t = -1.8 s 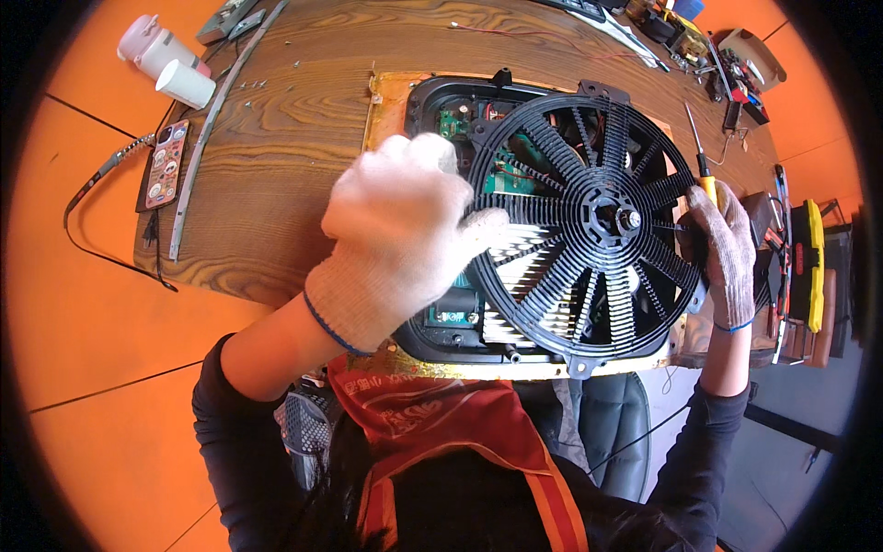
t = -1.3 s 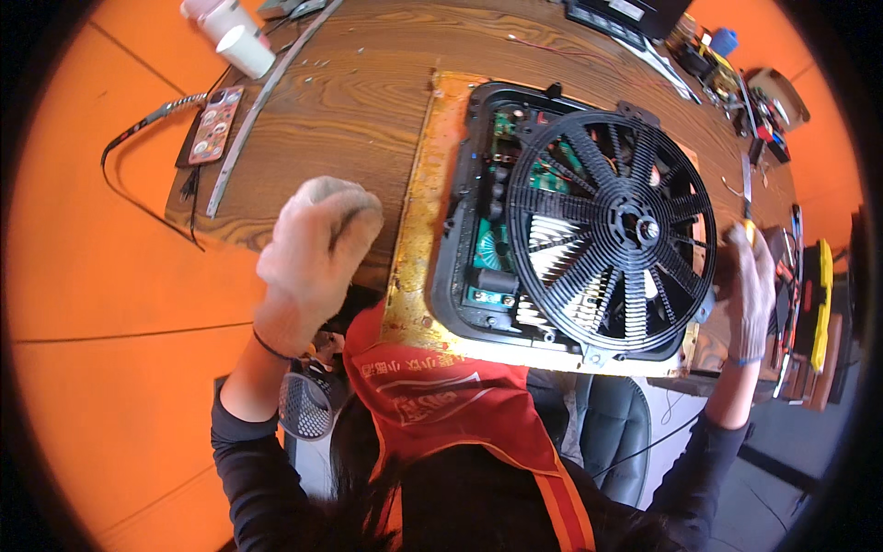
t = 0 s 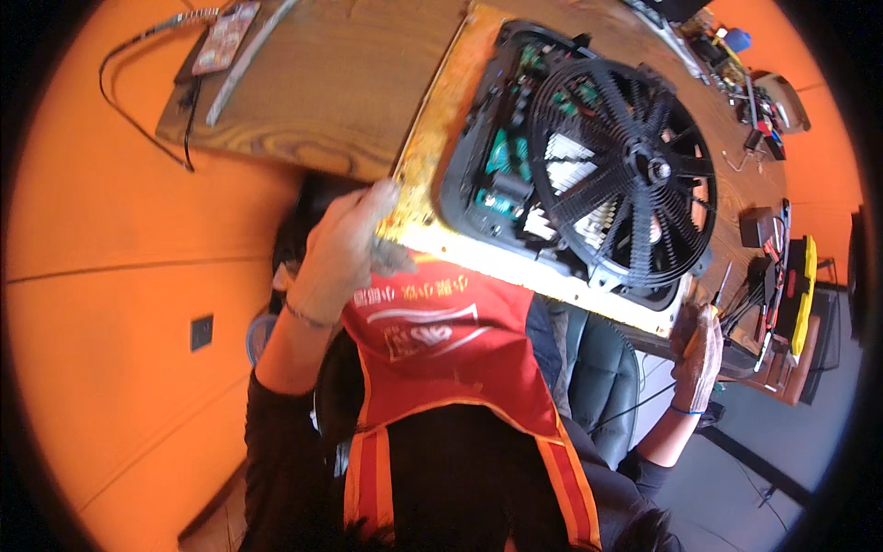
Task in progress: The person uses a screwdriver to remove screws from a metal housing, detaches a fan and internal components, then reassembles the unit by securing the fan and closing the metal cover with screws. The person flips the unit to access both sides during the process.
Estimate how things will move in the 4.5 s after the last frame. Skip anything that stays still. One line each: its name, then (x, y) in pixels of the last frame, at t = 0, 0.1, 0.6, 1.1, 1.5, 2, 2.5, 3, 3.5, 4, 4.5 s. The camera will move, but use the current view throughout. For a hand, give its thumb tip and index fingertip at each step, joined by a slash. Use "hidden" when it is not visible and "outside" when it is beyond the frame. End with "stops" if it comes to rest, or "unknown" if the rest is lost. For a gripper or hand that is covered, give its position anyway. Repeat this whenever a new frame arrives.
metal housing with black fan: (566, 177) (562, 178) (576, 183) (561, 195) (600, 200) (638, 170) (630, 153) (655, 12) outside (639, 80) (620, 183)
yellow-handled screwdriver: (713, 306) (708, 303) (711, 300) (721, 294) (721, 213) (761, 162) (767, 142) (773, 136) (779, 130) (784, 125) (774, 183)
small screw: hidden hidden hidden hidden hidden hidden hidden (729, 55) (746, 37) hidden hidden
left hand: (387, 185)/(400, 202) (365, 188)/(400, 201) (320, 205)/(350, 140) (362, 175)/(372, 151) (361, 180)/(374, 156) (321, 74)/(339, 64) (291, 32)/(330, 6) outside outside outside (401, 115)/(453, 75)
right hand: (707, 310)/(696, 306) (704, 309)/(693, 303) (693, 314)/(688, 303) (704, 295)/(700, 297) (702, 221)/(711, 199) (736, 167)/(739, 146) (738, 151)/(742, 130) (768, 98)/(760, 80) (772, 102)/(770, 94) (765, 133)/(765, 127) (738, 194)/(754, 183)

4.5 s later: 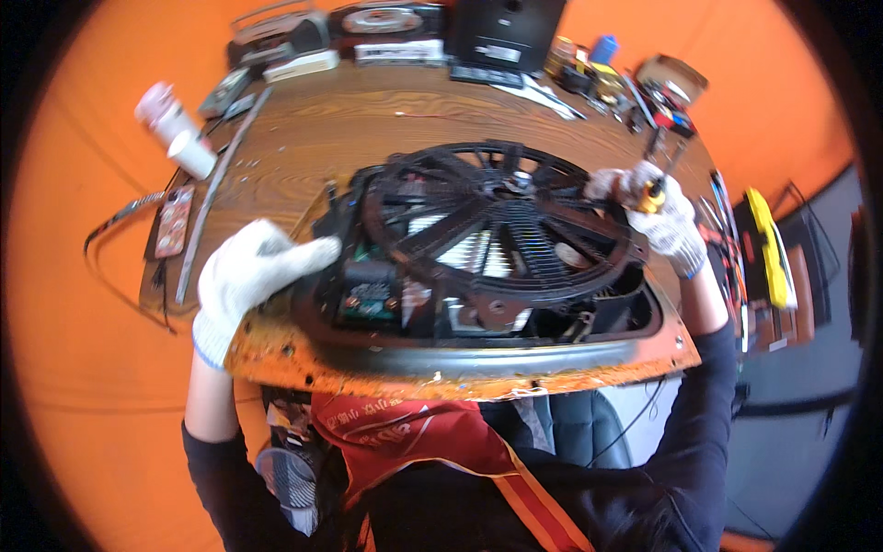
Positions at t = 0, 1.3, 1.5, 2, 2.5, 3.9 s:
metal housing with black fan: (476, 283) (467, 120) (478, 132) (457, 215) (459, 238) (454, 221)
yellow-handled screwdriver: (657, 186) hidden hidden hidden hidden (721, 149)
small screw: hidden (307, 84) (326, 28) (388, 86) (391, 121) (401, 120)
small screw: hidden (530, 99) (500, 32) (487, 98) (477, 127) (469, 120)
left hand: (300, 286)/(323, 248) (244, 100)/(237, 75) (253, 55)/(266, 51) (344, 85)/(349, 90) (346, 123)/(358, 130) (328, 115)/(321, 124)
right hand: (619, 223)/(637, 198) (608, 119)/(593, 107) (607, 136)/(591, 127) (571, 209)/(559, 210) (590, 196)/(570, 203) (720, 144)/(698, 128)

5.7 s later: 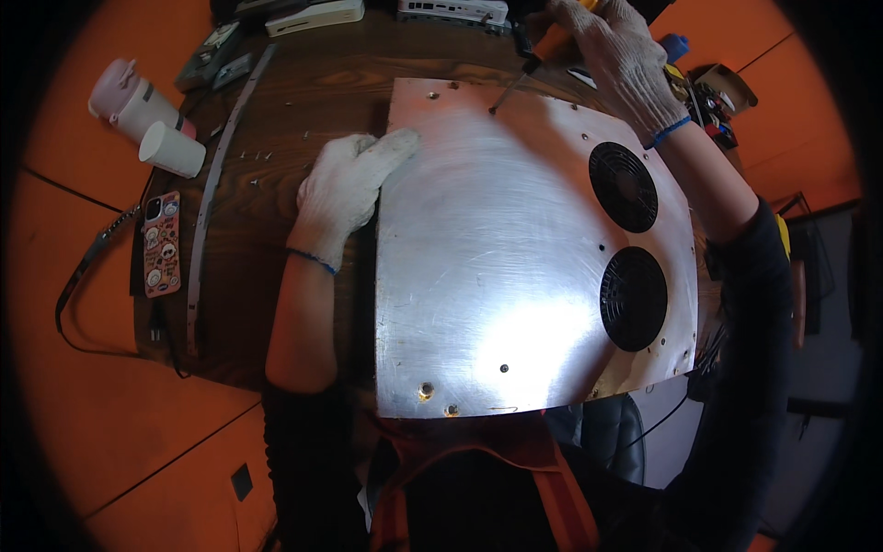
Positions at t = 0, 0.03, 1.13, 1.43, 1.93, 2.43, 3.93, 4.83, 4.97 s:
yellow-handled screwdriver: (533, 62) (534, 62) (510, 61) (507, 69) (512, 68) (506, 62) (583, 31) (504, 104) (516, 101)
left hand: (413, 134)/(390, 160) (415, 134)/(393, 160) (430, 144)/(396, 173) (426, 143)/(397, 166) (429, 138)/(390, 161) (434, 137)/(392, 161) (435, 144)/(370, 145) (437, 140)/(393, 158) (439, 145)/(396, 157)
right hand: outside/(562, 2) outside/(564, 2) outside (501, 11)/(517, 15) (535, 28)/(536, 27) (480, 10)/(517, 31) outside/(500, 1) (491, 107)/(488, 85) (491, 102)/(498, 87)

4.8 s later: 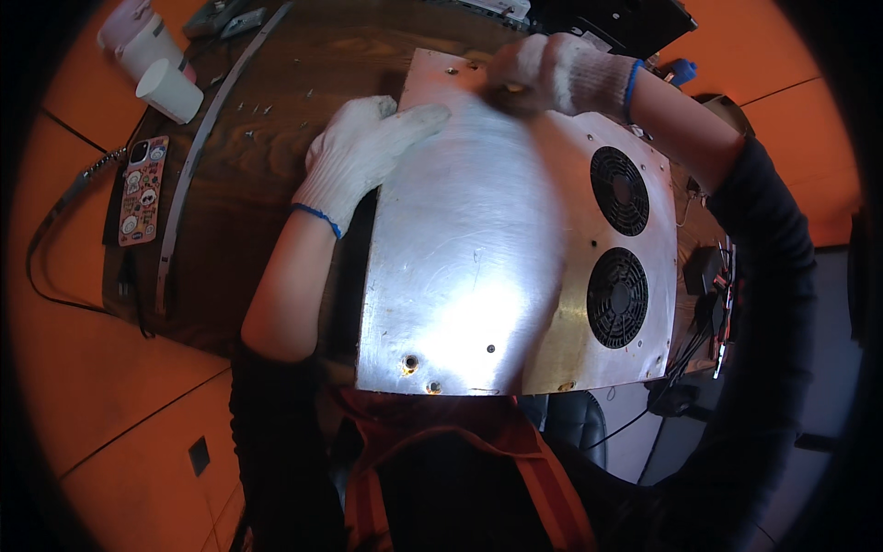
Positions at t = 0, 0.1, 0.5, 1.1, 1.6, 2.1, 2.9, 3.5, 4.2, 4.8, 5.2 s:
yellow-handled screwdriver: (513, 94) (525, 93) (541, 101) (564, 114) (581, 124) hidden hidden hidden (623, 105) (639, 120) (635, 118)
left hand: (445, 116)/(394, 130) (446, 122)/(396, 130) (419, 118)/(398, 116) (422, 105)/(394, 115) (408, 84)/(372, 112) (254, 58)/(348, 42) (175, 117)/(219, 74) (197, 99)/(249, 68) (418, 134)/(376, 159) (398, 134)/(380, 148) (395, 135)/(378, 147)
right hand: (501, 94)/(500, 74) (501, 90)/(510, 78) (512, 74)/(526, 75) (527, 118)/(527, 113) (515, 104)/(508, 108) (496, 89)/(514, 88) (364, 39)/(355, 28) outside (644, 68)/(657, 78) (666, 74)/(668, 94) (665, 74)/(670, 98)

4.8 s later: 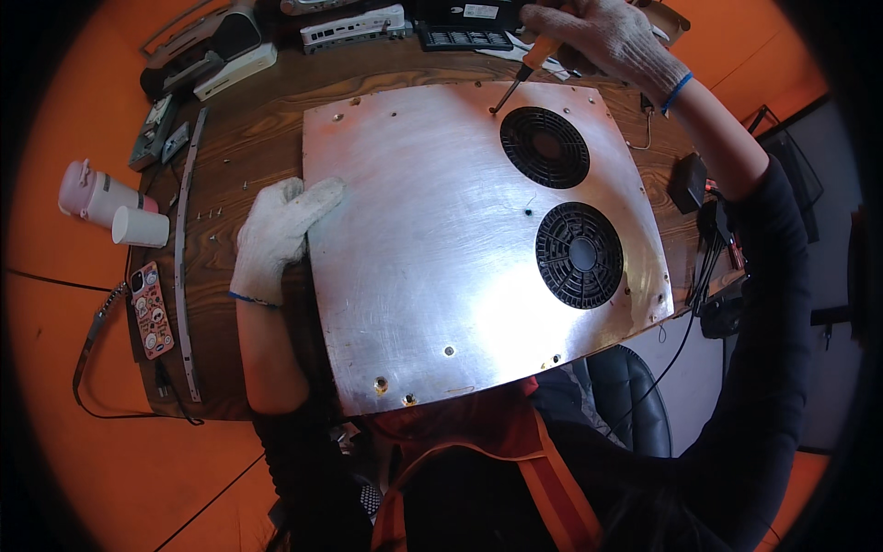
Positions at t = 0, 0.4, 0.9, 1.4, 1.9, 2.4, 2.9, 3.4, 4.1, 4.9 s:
yellow-handled screwdriver: (526, 69) (525, 69) (523, 67) (520, 67) (518, 68) (506, 64) (508, 73) (503, 63) (513, 60) (513, 69)
left hand: (329, 187)/(323, 203) (328, 189)/(321, 204) (334, 185)/(306, 214) (327, 189)/(310, 215) (326, 191)/(317, 204) (324, 187)/(319, 198) (324, 183)/(320, 194) (323, 183)/(315, 194) (331, 181)/(321, 201) (336, 180)/(323, 204)
right hand: (525, 10)/(545, 27) (529, 9)/(553, 29) (528, 7)/(552, 28) (522, 6)/(551, 26) (522, 39)/(515, 35) outside outside (483, 9)/(505, 28) outside (498, 21)/(523, 23)

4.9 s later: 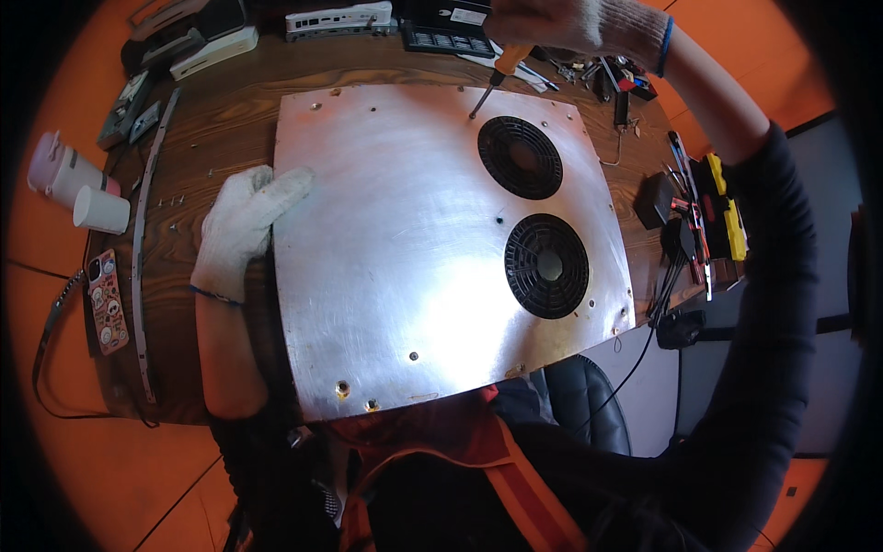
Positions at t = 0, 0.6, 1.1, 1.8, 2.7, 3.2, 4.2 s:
yellow-handled screwdriver: (498, 76) (501, 70) (512, 82) (508, 80) (499, 84) (489, 86) (478, 86)
right hand: (492, 27)/(514, 32) outside (546, 54)/(557, 65) (524, 75)/(529, 66) (510, 68)/(541, 53) (510, 62)/(527, 55) (470, 119)/(481, 105)

